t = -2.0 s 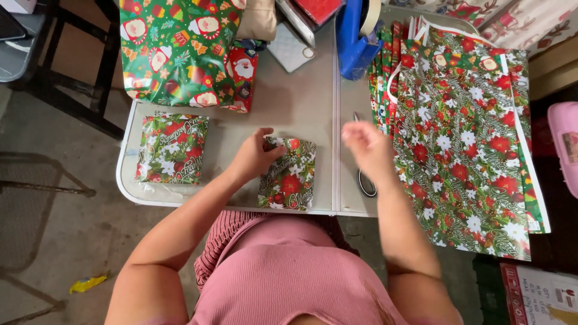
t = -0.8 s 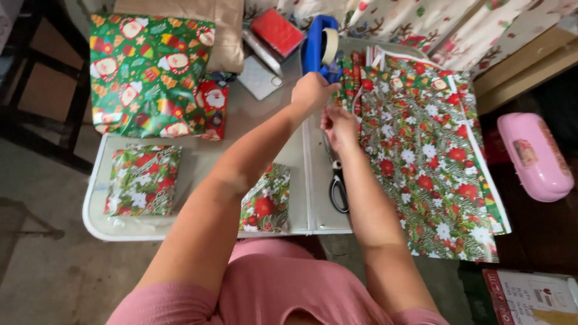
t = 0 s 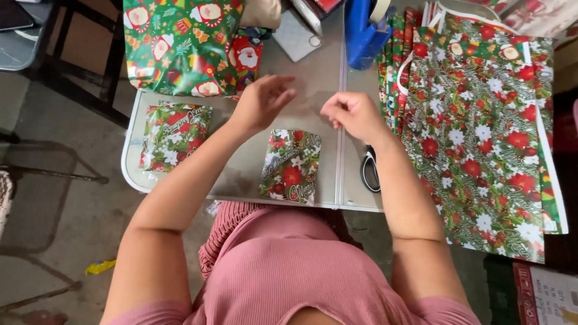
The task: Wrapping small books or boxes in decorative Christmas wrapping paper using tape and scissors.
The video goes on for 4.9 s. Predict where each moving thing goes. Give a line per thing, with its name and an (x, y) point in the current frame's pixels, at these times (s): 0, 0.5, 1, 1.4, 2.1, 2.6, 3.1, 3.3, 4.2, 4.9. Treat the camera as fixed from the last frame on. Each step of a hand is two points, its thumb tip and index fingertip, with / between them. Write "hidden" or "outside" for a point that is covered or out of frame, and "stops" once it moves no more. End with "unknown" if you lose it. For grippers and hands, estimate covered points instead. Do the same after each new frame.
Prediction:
strip of clear tape: (318, 112) (301, 135) (296, 133) (299, 133) (302, 135) (301, 136) (299, 132) (294, 131) stops
left hand: (295, 93)/(295, 79) (310, 186)/(308, 149) (297, 159)/(290, 137) (288, 129)/(287, 124) (295, 128)/(294, 117) (289, 133)/(285, 118) (285, 132)/(285, 119) (285, 132)/(285, 119) (280, 130)/(281, 125) (282, 127)/(280, 125)
right hand: (325, 111)/(323, 112) (304, 126)/(302, 133) (304, 128)/(304, 133) (310, 137)/(310, 141) (315, 130)/(314, 119) (314, 133)/(315, 123) (309, 129)/(311, 119) (300, 129)/(300, 118) (308, 131)/(310, 120) (309, 132)/(310, 121)

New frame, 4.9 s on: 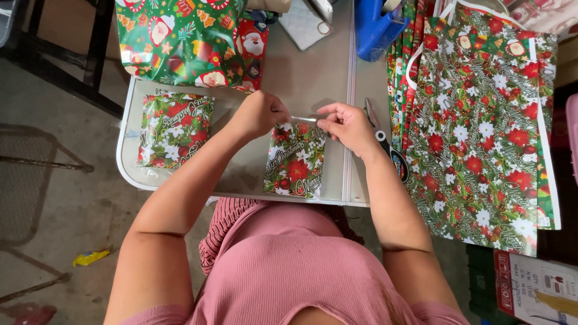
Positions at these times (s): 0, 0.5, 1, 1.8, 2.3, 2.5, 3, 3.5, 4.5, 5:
small packet in poinsettia wrapping paper: (295, 160) (295, 160) (295, 160) (295, 159) (296, 160) (295, 161) (295, 161) (289, 158) (300, 157) (308, 150)
left hand: (290, 119)/(287, 117) (288, 120)/(286, 116) (287, 123)/(285, 116) (295, 103)/(283, 120) (307, 129)/(298, 123) (296, 133)/(289, 125) (319, 130)/(306, 125) (314, 128)/(307, 122) (290, 140)/(291, 126) (308, 160)/(301, 143)
right hand: (318, 124)/(319, 113) (315, 125)/(317, 113) (313, 128)/(317, 114) (312, 127)/(316, 115) (312, 127)/(314, 116) (313, 127)/(314, 116) (321, 117)/(315, 115) (325, 119)/(321, 120) (333, 133)/(336, 111) (317, 163)/(326, 140)

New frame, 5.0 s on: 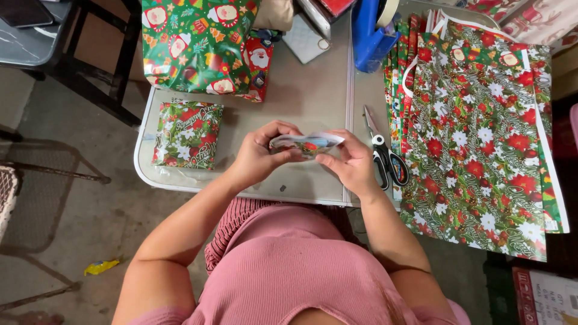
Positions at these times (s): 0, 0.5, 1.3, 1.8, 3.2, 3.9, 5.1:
left hand: (305, 155)/(298, 139) (305, 151)/(303, 137) (291, 137)/(296, 137) (286, 175)/(289, 173) (290, 172)/(301, 173) (293, 173)/(295, 171) (298, 173)/(292, 171)
right hand: (313, 157)/(321, 136) (324, 145)/(325, 137) (331, 138)/(334, 133) (322, 175)/(321, 176) (323, 178)/(321, 170) (317, 170)/(316, 170) (314, 170)/(317, 167)

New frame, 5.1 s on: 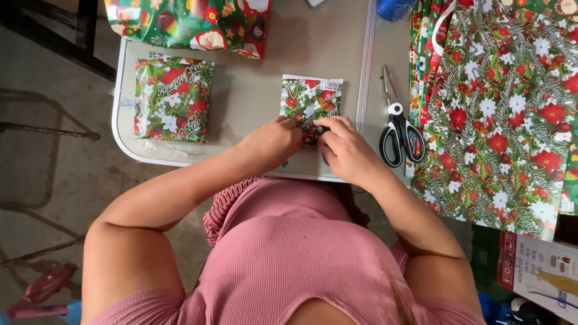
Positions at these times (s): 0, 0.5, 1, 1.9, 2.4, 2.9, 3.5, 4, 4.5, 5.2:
left hand: (301, 147)/(294, 145) (300, 146)/(295, 142) (298, 153)/(299, 151) (283, 164)/(277, 164) (308, 167)/(308, 159) (316, 161)/(310, 163) (317, 154)/(307, 153) (317, 153)/(308, 148) (312, 160)/(310, 145) (292, 155)/(288, 151)
right hand: (319, 147)/(322, 144) (318, 147)/(324, 145) (323, 149)/(320, 143) (329, 152)/(330, 158) (330, 156)/(331, 159) (332, 156)/(333, 159) (332, 155)/(336, 157) (331, 157)/(337, 155) (329, 152)/(332, 147) (314, 155)/(316, 142)

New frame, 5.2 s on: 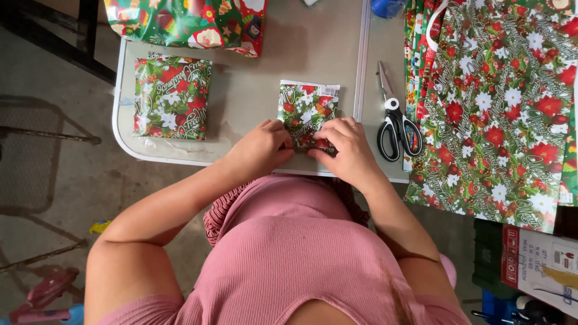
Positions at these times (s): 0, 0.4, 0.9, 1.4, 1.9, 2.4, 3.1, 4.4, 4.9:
left hand: (292, 152)/(287, 148) (288, 140)/(277, 143) (287, 144)/(289, 136) (298, 143)/(289, 127) (283, 141)/(269, 135) (298, 166)/(305, 154) (302, 161)/(311, 145) (320, 146)/(320, 135) (331, 143)/(319, 133)
right hand: (313, 151)/(316, 138) (315, 150)/(318, 139) (307, 149)/(310, 139) (306, 146)/(310, 139) (306, 145)/(310, 140) (326, 153)/(327, 136) (331, 142)/(333, 140) (335, 138)/(334, 142) (344, 137)/(346, 133)

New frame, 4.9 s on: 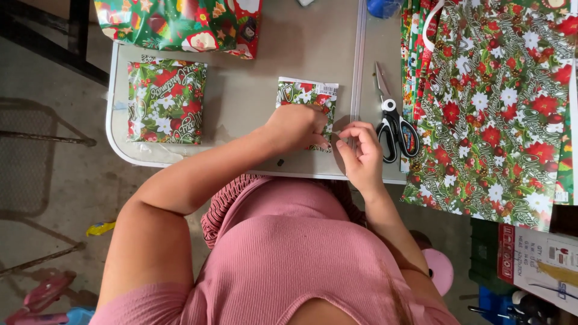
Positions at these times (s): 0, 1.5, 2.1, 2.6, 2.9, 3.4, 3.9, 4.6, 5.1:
small packet in poinsettia wrapping paper: (306, 112) (307, 122) (295, 130) (295, 130) (298, 131) (298, 133) (293, 140) (283, 179) (294, 177)
strip of clear tape: hidden hidden hidden outside outside (375, 4) (327, 111) (314, 132) (319, 138)
left hand: (327, 146)/(314, 135) (313, 122)/(293, 97) (289, 126)/(288, 112) (290, 128)/(284, 116) (293, 130)/(284, 117) (309, 140)/(307, 105) (313, 141)/(311, 113) (308, 149)/(304, 136) (322, 148)/(317, 130)
right hand: (339, 140)/(341, 136) outside outside outside outside (375, 6)/(372, 7) (337, 113)/(337, 118) (317, 143)/(325, 114) (329, 141)/(341, 117)

